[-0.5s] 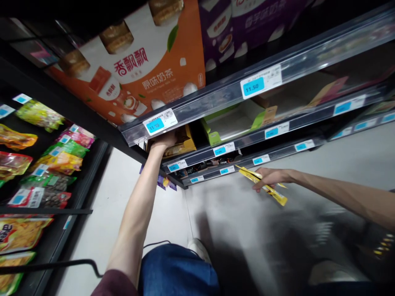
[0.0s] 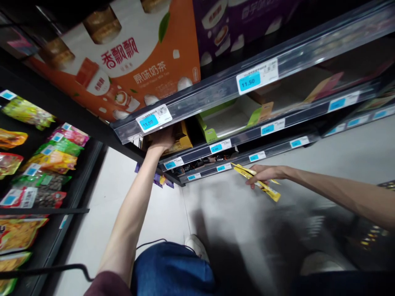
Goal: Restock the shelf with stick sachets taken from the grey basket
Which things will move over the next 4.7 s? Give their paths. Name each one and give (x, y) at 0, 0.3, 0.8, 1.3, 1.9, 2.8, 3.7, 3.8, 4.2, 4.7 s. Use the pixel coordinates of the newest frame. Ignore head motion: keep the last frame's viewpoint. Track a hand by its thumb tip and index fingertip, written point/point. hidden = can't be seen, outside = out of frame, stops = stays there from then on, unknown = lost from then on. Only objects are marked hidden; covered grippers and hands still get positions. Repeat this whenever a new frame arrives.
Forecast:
yellow stick sachet: (258, 183) (256, 183) (240, 177) (236, 173) (235, 177) (234, 181) (234, 181) (236, 176) (236, 172) (228, 174)
yellow stick sachet: (253, 173) (252, 173) (242, 165) (245, 167) (238, 166) (244, 158) (238, 161) (245, 157) (251, 155) (244, 178)
right hand: (248, 185)/(254, 186) (246, 186)/(252, 187) (235, 175)/(240, 180) (230, 173)/(234, 175) (232, 182)/(238, 177) (246, 170)/(244, 162) (233, 170)/(236, 172) (236, 166)/(240, 166) (242, 168)/(246, 164) (237, 190)/(242, 188)

